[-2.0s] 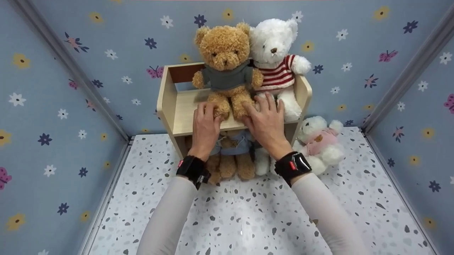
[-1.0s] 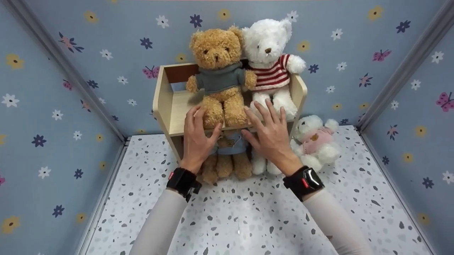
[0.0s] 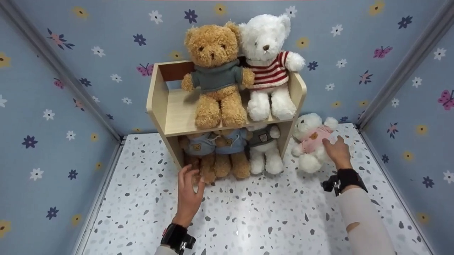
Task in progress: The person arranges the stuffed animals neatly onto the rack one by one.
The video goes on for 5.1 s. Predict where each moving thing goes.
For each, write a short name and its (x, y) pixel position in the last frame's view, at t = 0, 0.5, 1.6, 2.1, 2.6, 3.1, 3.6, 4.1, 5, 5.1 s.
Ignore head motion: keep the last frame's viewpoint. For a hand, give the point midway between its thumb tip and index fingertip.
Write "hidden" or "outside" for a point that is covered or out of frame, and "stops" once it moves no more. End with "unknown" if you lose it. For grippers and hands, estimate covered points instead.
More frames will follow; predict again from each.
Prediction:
white teddy bear in pink shirt: (316, 140) (315, 144) (322, 167) (295, 181) (269, 190) (263, 197) (259, 195) (253, 196) (205, 140) (199, 131)
left hand: (196, 172) (196, 176) (204, 176) (235, 180) (244, 176) (239, 180) (238, 182) (242, 189) (196, 140) (189, 131)
right hand: (328, 134) (322, 149) (326, 173) (299, 186) (273, 194) (277, 179) (272, 179) (263, 181) (273, 171) (273, 172)

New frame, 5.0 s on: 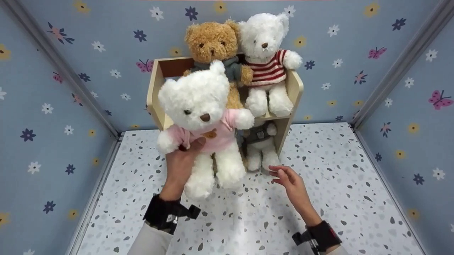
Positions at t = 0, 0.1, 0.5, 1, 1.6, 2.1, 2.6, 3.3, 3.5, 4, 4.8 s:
white teddy bear in pink shirt: (206, 132) (200, 122) (188, 84) (180, 61) (178, 62) (179, 64) (177, 68) (178, 67) (178, 66) (182, 65) (174, 57)
left hand: (195, 134) (189, 125) (176, 84) (165, 61) (163, 63) (165, 70) (171, 76) (170, 74) (168, 74) (168, 66) (157, 59)
right hand: (270, 166) (269, 168) (267, 175) (267, 176) (267, 175) (260, 159) (243, 125) (227, 112) (229, 112) (230, 111) (233, 110)

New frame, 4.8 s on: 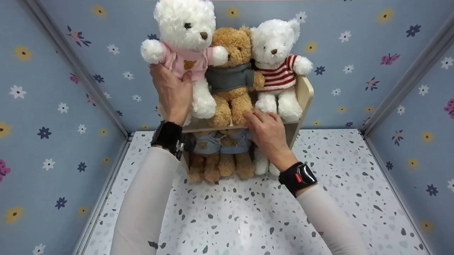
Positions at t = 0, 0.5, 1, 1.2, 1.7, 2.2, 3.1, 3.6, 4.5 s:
white teddy bear in pink shirt: (186, 61) (191, 67) (189, 75) stops
left hand: (170, 63) (174, 73) (176, 85) (183, 79) (184, 79) (187, 80) (223, 112) (223, 111) (219, 109)
right hand: (242, 114) (240, 115) (240, 115) (240, 115) (241, 115) (239, 115) (246, 82) (234, 101) (244, 108)

